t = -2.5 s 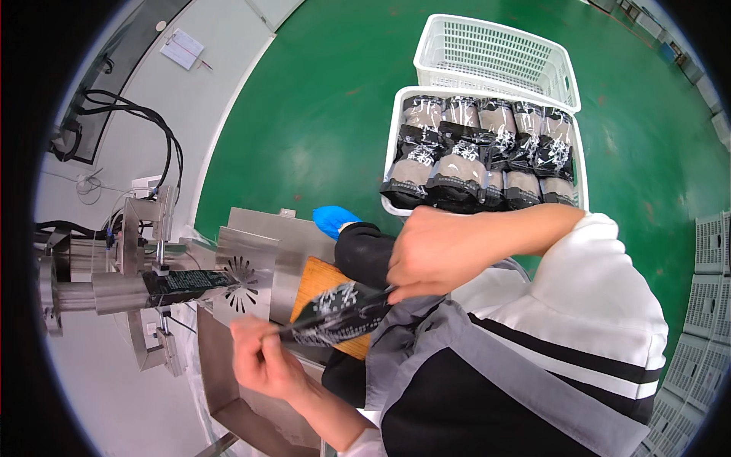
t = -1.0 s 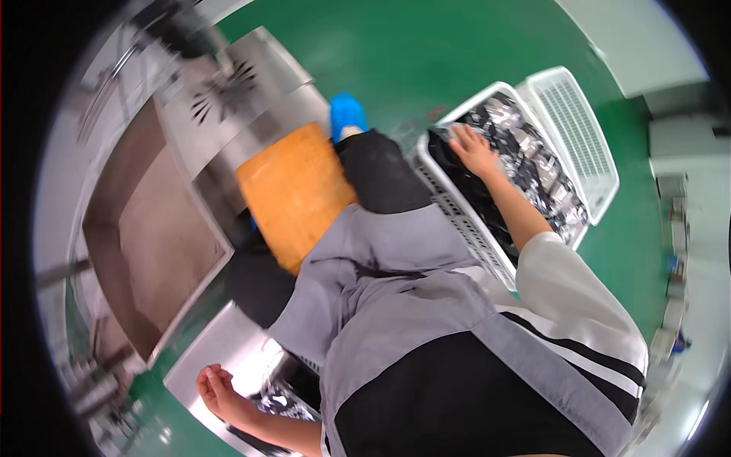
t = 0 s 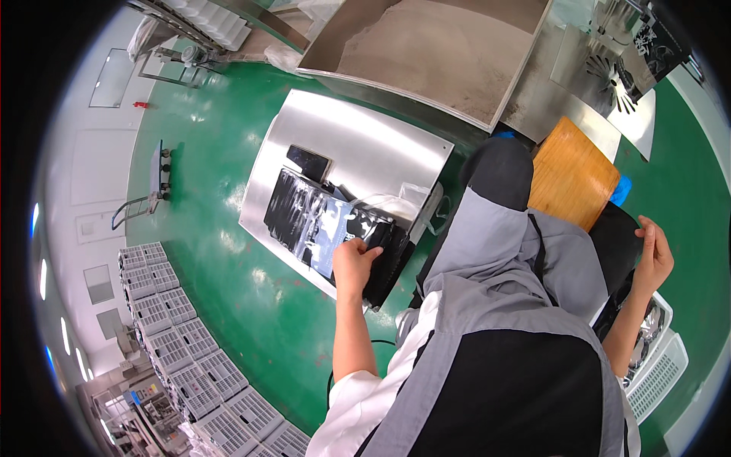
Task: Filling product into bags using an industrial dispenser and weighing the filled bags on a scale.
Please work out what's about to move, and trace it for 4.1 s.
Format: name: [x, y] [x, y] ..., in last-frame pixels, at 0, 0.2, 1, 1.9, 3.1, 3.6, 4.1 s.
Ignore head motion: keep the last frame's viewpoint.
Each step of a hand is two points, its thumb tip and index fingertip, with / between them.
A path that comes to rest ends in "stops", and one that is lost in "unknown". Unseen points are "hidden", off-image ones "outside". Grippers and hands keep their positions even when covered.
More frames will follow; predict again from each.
black printed pouch: [348, 238] [338, 237] [620, 162] [603, 110] [653, 148] [670, 151] [694, 197]
left hand: [377, 249]/[366, 254] [363, 249]/[358, 258] [632, 176]/[624, 164] [631, 185]/[626, 179] [585, 36]/[592, 57] [581, 58]/[591, 82] [572, 57]/[572, 72]
right hand: [652, 226]/[646, 220] [645, 221]/[638, 214] [639, 191]/[633, 157] [623, 136]/[619, 124] [684, 265]/[685, 243] [698, 234]/[705, 225] [728, 233]/[729, 230]

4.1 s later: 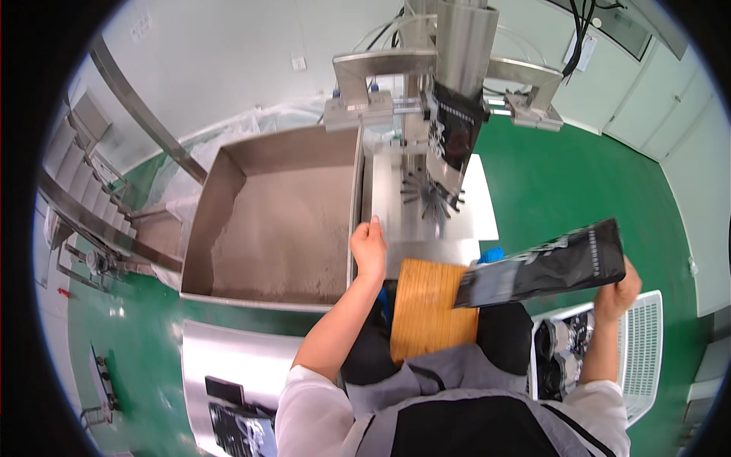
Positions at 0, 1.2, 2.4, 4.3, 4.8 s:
black printed pouch: [453, 135] [440, 195] [451, 322] stops
black printed pouch: [546, 268] [530, 283] [541, 241] [455, 130] [466, 146]
left hand: [380, 214]/[386, 228] [455, 248]/[423, 220] [469, 88]/[437, 75] [409, 184]/[408, 181] [292, 234]/[283, 220]
right hand: [601, 263]/[603, 253] [459, 205]/[472, 214] [489, 223]/[492, 220] [470, 146]/[477, 159] [533, 239]/[531, 241]

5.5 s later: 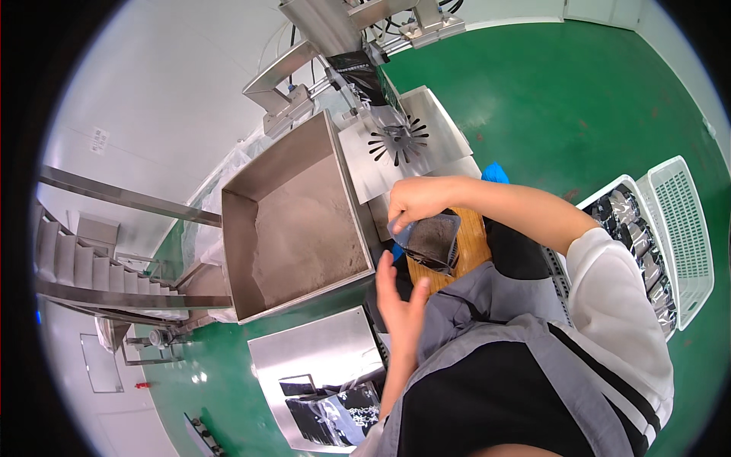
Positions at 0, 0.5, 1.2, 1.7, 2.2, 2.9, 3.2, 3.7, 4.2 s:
black printed pouch: [431, 242] [428, 235] [419, 230] [417, 237] [418, 243] [430, 250] [526, 300] [663, 322] [642, 346]
left hand: [429, 279]/[388, 255] [428, 255]/[425, 252] [385, 256]/[390, 247] [404, 210]/[396, 209] [429, 215]/[429, 217] [371, 254]/[371, 257] [479, 265]/[478, 262] [640, 257]/[634, 259] [549, 255]/[544, 259]
right hand: [402, 232]/[403, 226] [500, 121]/[492, 103] [445, 193]/[447, 208] [437, 199]/[444, 213] [422, 195]/[433, 208] [445, 221]/[449, 226] [485, 288]/[495, 276] [666, 345]/[669, 345] [678, 306]/[671, 310]

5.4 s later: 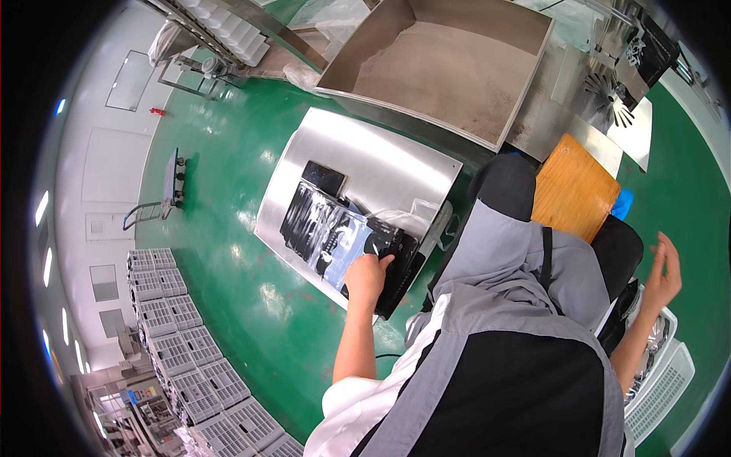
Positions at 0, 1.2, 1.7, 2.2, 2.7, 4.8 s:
black printed pouch: [649, 57] [649, 57] [649, 57] [649, 57] [649, 57] [637, 137]
black printed pouch: [363, 251] [618, 168] [604, 123] [626, 129] [633, 147] [663, 260]
left hand: [392, 262]/[377, 268] [632, 167]/[624, 165] [626, 155]/[613, 152] [641, 216]/[636, 211] [644, 242]/[637, 236] [611, 116]/[620, 121]
right hand: [665, 247]/[664, 235] [633, 186]/[628, 162] [639, 154]/[641, 147] [636, 164]/[632, 151] [626, 192]/[627, 184] [635, 177]/[646, 195]

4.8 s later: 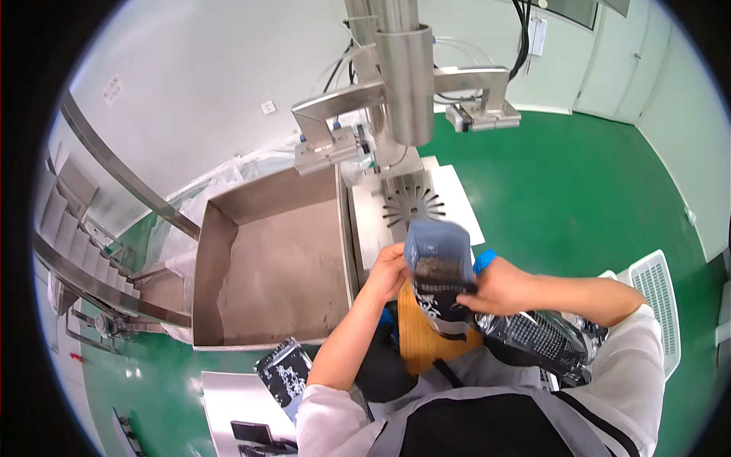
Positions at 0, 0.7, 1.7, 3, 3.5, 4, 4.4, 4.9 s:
black printed pouch: [441, 278] [456, 322] [456, 322] [428, 323] [430, 309] [426, 320] [439, 320] [442, 324]
black printed pouch: [537, 339] [466, 217] [411, 161] [404, 146] stops
left hand: [413, 253]/[425, 247] [425, 197]/[430, 182] [346, 175]/[342, 173] [416, 345]/[413, 339] [392, 334]/[399, 341] [423, 285]/[421, 290] [447, 286]/[445, 287] [403, 337]/[402, 341]
right hand: [464, 304]/[487, 297] [439, 140]/[446, 148] [430, 160]/[438, 174] [455, 312]/[443, 304] [459, 274]/[451, 285] [452, 277]/[451, 287] [444, 276]/[448, 287] [456, 276]/[455, 290]

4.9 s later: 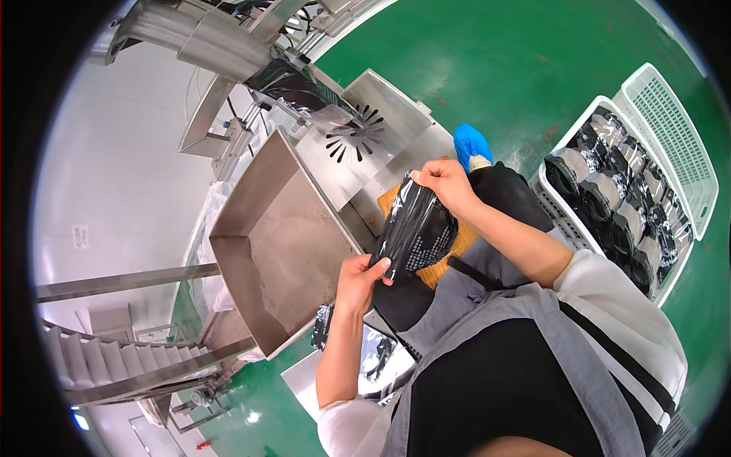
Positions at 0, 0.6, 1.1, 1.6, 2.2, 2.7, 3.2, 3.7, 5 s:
black printed pouch: [416, 231] [526, 290] [703, 277] [667, 270] [668, 274] [673, 264] stops
black printed pouch: [324, 327] [324, 327] [324, 327] [324, 327] [324, 327] [324, 327] [324, 327] [372, 333] [369, 298]
left hand: [392, 259]/[394, 263] [466, 261]/[460, 262] [523, 203]/[523, 201] [399, 259]/[398, 258] [372, 280]/[376, 279] [348, 349]/[352, 349] [373, 360]/[357, 371] [322, 318]/[329, 324] [401, 291]/[392, 284]
right hand: [416, 175]/[424, 188] [499, 285]/[505, 265] [693, 265]/[690, 289] [661, 251]/[667, 248] [653, 250]/[657, 246] [587, 187]/[592, 171] [573, 124]/[569, 127] [496, 187]/[493, 181] [430, 305]/[412, 296]

